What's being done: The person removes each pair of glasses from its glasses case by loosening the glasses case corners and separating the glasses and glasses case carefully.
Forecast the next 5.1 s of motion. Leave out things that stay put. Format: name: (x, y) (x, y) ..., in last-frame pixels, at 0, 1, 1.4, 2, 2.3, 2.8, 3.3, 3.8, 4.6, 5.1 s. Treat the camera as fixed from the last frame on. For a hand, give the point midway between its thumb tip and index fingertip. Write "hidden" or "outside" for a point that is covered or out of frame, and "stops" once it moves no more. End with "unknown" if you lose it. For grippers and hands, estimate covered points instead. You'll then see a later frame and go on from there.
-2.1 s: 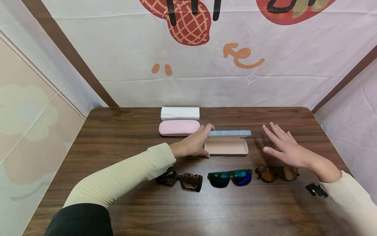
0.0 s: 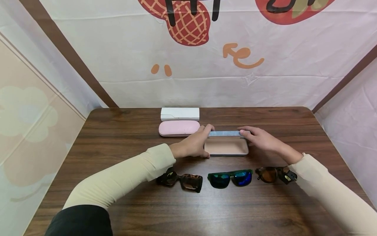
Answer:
blue glasses case: (227, 144) (227, 145) (227, 144) (227, 145) (227, 145) (228, 145) (228, 146) (227, 145) (222, 146) (213, 146)
left hand: (206, 142) (203, 144) (203, 144) (202, 148) (203, 148) (205, 148) (205, 148) (205, 147) (201, 145) (193, 146)
right hand: (231, 130) (229, 134) (230, 135) (229, 146) (229, 142) (230, 143) (231, 144) (230, 144) (227, 144) (219, 145)

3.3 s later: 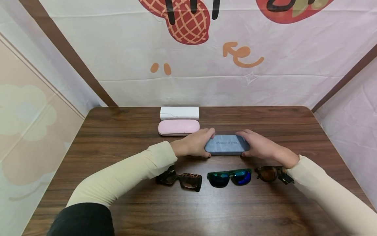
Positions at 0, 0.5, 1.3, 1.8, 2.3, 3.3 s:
blue glasses case: (227, 145) (226, 145) (221, 145) (213, 146) (201, 148) (179, 149)
left hand: (205, 148) (204, 147) (201, 144) (192, 145) (181, 147) (159, 149)
right hand: (230, 143) (230, 144) (226, 143) (218, 145) (207, 146) (185, 147)

